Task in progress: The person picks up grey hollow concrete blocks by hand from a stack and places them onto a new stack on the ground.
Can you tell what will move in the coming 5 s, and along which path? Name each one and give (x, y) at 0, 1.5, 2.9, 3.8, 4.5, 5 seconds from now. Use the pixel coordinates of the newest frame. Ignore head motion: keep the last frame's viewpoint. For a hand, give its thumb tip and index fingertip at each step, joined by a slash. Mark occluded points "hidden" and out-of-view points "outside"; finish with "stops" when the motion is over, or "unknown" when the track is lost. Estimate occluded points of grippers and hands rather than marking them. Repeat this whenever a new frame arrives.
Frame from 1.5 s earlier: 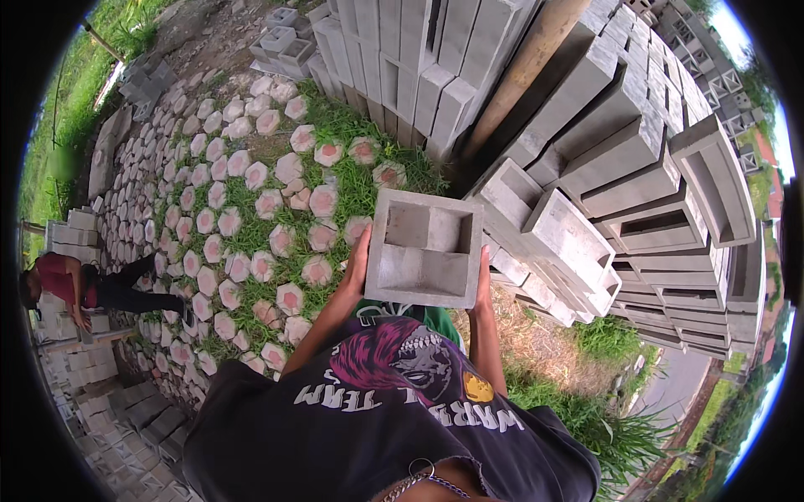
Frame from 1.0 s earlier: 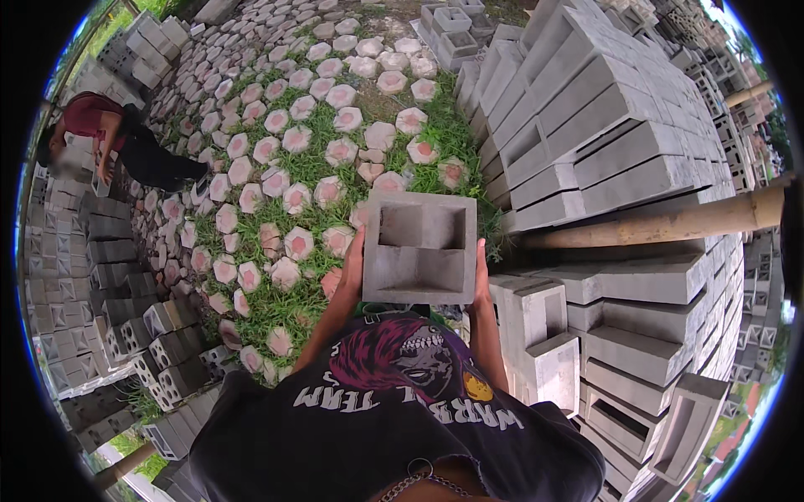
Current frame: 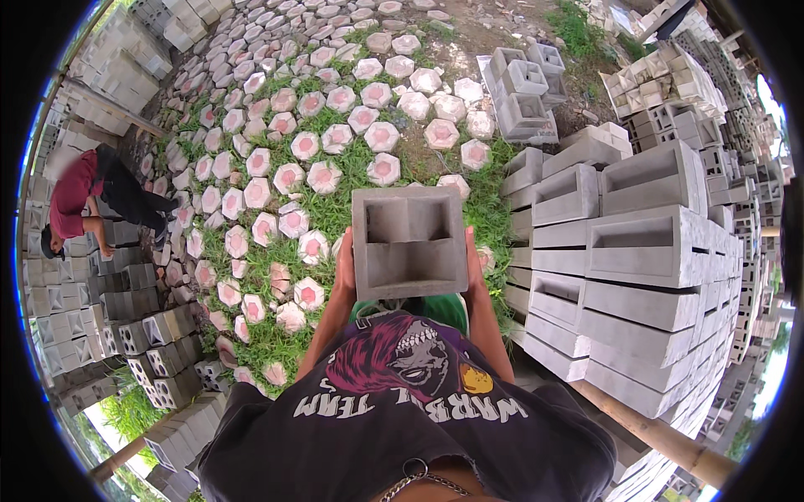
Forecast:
grey hollow concrete block: (410, 242) (393, 6) outside (491, 48) (491, 59) (492, 61)
left hand: (345, 232)/(370, 230) outside outside (492, 39)/(485, 41) (493, 48)/(486, 51) (493, 49)/(486, 50)
right hand: (471, 231)/(444, 231) (434, 2)/(418, 15) (537, 9)/(530, 22) (495, 50)/(493, 59) (494, 63)/(493, 77) (492, 61)/(489, 77)

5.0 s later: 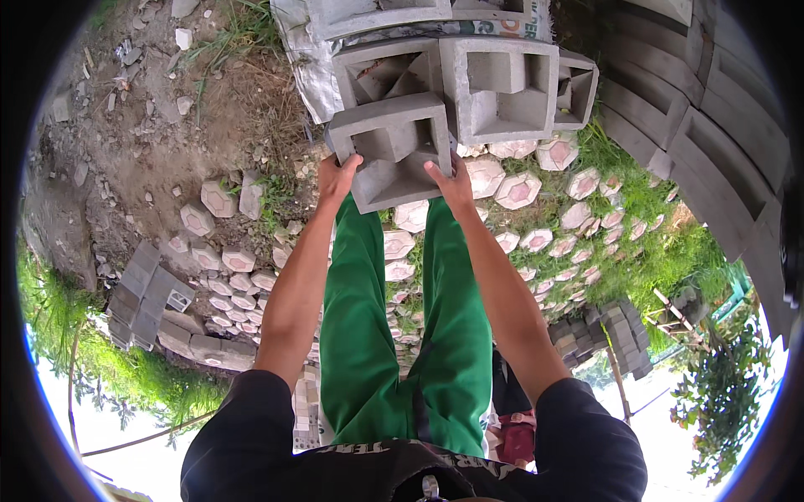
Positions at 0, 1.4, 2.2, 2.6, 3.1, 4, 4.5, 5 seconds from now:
grey hollow concrete block: (393, 151) (385, 109) (386, 105) (389, 103) (386, 102) (395, 104) stops
left hand: (355, 159)/(349, 162) (344, 107)/(336, 117) (346, 100)/(339, 122) (348, 100)/(338, 123) (348, 106)/(342, 113) (353, 148)/(348, 150) (487, 318)/(470, 300) (542, 421)/(484, 416)
right hand: (419, 169)/(443, 151) (416, 143)/(415, 137) (418, 136)/(418, 124) (420, 133)/(421, 122) (417, 134)/(416, 124) (439, 168)/(430, 169) (560, 257)/(544, 273) (627, 394)/(630, 382)

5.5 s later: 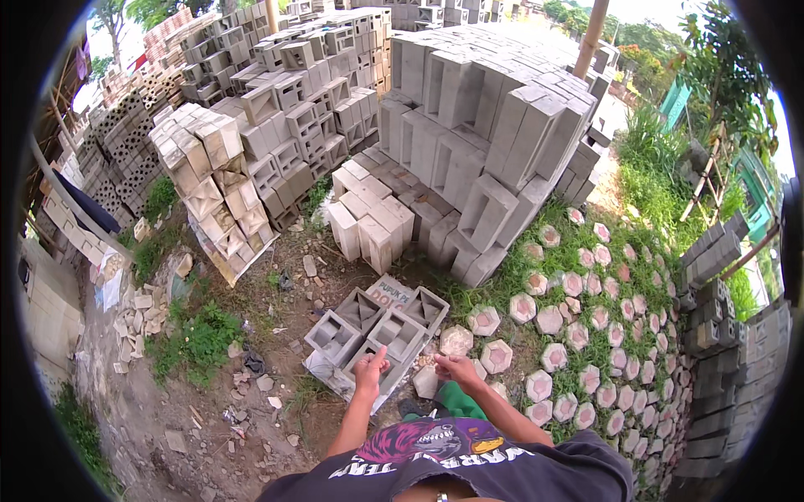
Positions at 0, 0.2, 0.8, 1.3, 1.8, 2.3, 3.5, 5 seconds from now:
left hand: (383, 348)/(379, 364) (413, 344)/(409, 360) (548, 316)/(549, 328) (585, 332)/(582, 325) (619, 303)/(614, 296) (645, 308)/(637, 299) (707, 329)/(705, 327) (736, 338)/(734, 339)
right hand: (439, 356)/(442, 368) (469, 359)/(468, 373) (572, 344)/(572, 351) (588, 346)/(583, 355) (626, 317)/(615, 324) (647, 337)/(643, 337) (705, 356)/(702, 357) (733, 359)/(731, 359)

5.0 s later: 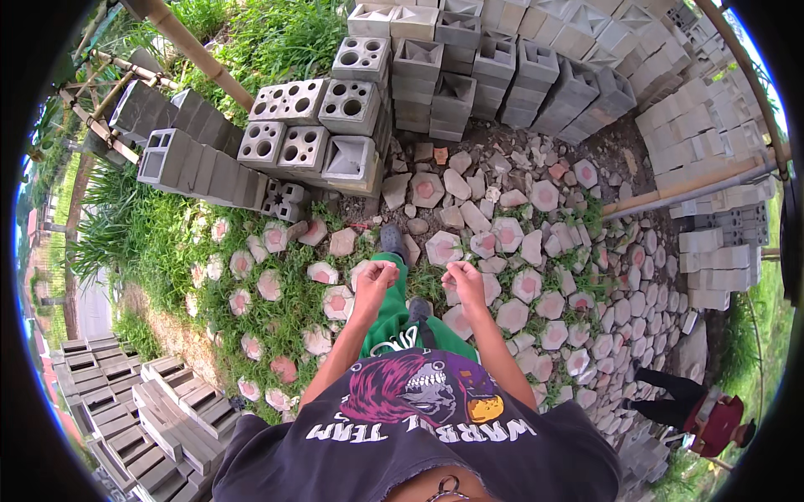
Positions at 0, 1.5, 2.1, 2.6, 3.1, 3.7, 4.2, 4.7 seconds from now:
grey hollow concrete block: (459, 28) (459, 28) (460, 33) (484, 51) (461, 111) (373, 207) (273, 312) (224, 370)
left hand: (391, 265)/(393, 267) (442, 40)/(436, 53) (448, 33)/(444, 42) (463, 45)/(458, 68) (447, 119)/(435, 137) (377, 238)/(367, 251) (313, 360)/(308, 341) (269, 403)/(263, 393)
right hand: (451, 264)/(448, 267) (478, 39)/(486, 52) (474, 46)/(479, 53) (508, 80)/(509, 83) (498, 132)/(500, 133) (382, 157)/(392, 185) (240, 275)/(260, 289) (202, 350)/(220, 356)

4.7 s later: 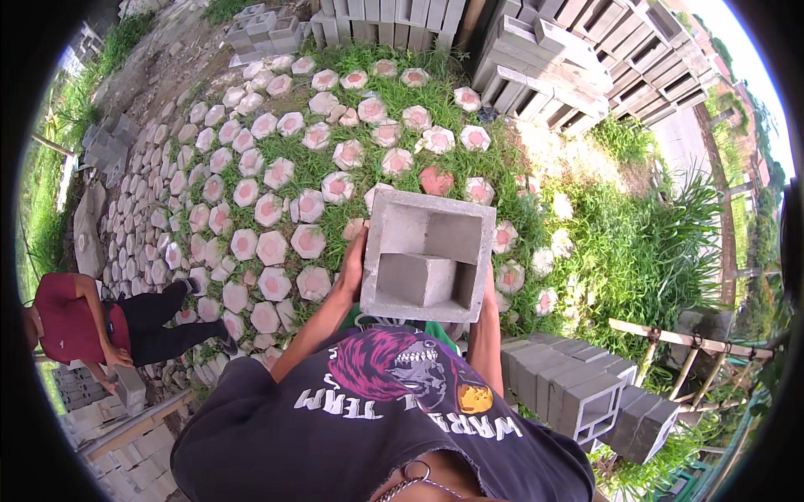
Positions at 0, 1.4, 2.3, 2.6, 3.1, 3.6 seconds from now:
grey hollow concrete block: (427, 255) (336, 34) (267, 14) (255, 16) (241, 7) (216, 9)
left hand: (359, 232)/(381, 231) (292, 47)/(306, 51) (234, 23)/(243, 31) (224, 27)/(233, 33) (215, 21)/(224, 25) (195, 21)/(202, 25)
right hand: (482, 247)/(460, 241) (363, 20)/(353, 29) (292, 6)/(287, 14) (278, 8)/(274, 15) outside/(256, 3) outside/(230, 5)

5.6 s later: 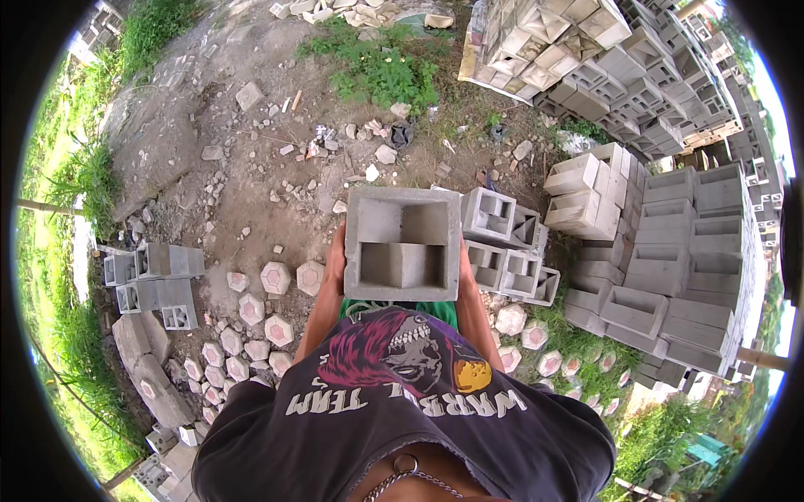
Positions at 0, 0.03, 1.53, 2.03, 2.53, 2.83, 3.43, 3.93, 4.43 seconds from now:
grey hollow concrete block: (402, 243) (402, 241) (519, 156) (506, 162) (508, 177) (495, 175) (456, 185) (469, 197) (488, 206)
left hand: (338, 224)/(358, 222) (338, 221)/(357, 219) (529, 113)/(525, 134) (539, 139)/(524, 154) (539, 147)/(530, 165) (522, 145)/(516, 161) (481, 162)/(472, 173) (492, 174)/(481, 184) (506, 182)/(497, 192)
right hand: (460, 228)/(435, 221) (458, 225)/(434, 219) (543, 200)/(527, 188) (503, 202)/(500, 198) (510, 227)/(494, 213) (499, 221)/(479, 207) (456, 222)/(444, 209) (470, 231)/(457, 222) (492, 239)/(479, 246)

